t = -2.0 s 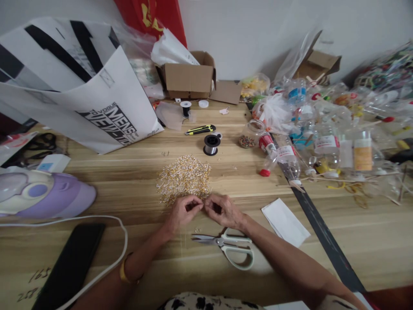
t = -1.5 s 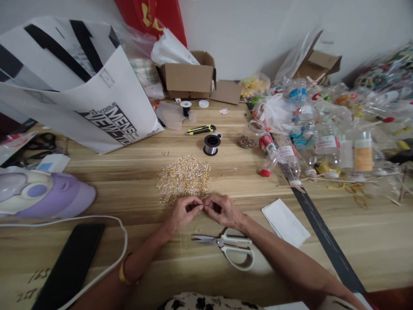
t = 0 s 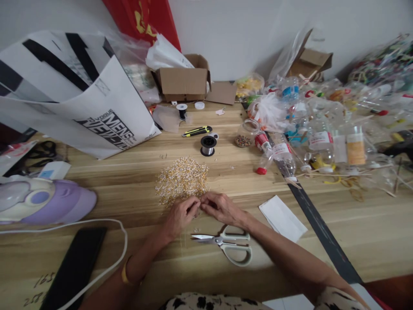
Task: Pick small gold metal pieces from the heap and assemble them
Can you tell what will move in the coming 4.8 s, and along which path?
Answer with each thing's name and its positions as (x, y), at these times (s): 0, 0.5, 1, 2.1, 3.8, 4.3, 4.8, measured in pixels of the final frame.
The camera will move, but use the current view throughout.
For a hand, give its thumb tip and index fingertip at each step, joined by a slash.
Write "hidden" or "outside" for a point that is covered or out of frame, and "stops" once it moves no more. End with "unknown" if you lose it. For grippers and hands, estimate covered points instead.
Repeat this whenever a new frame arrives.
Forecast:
left hand: (199, 204)/(198, 213) (198, 203)/(199, 209) (197, 204)/(197, 211) (207, 186)/(206, 191) unknown
right hand: (203, 207)/(201, 208) (199, 211)/(201, 211) (201, 206)/(200, 208) (201, 212)/(202, 216) (169, 258)/(167, 242) unknown

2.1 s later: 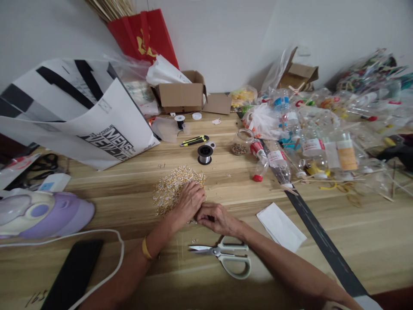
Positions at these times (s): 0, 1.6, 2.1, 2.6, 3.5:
small gold beadwork piece on thin thread: (194, 221) hidden hidden hidden (201, 212)
right hand: (198, 221)/(199, 226) (164, 271)/(163, 253) unknown

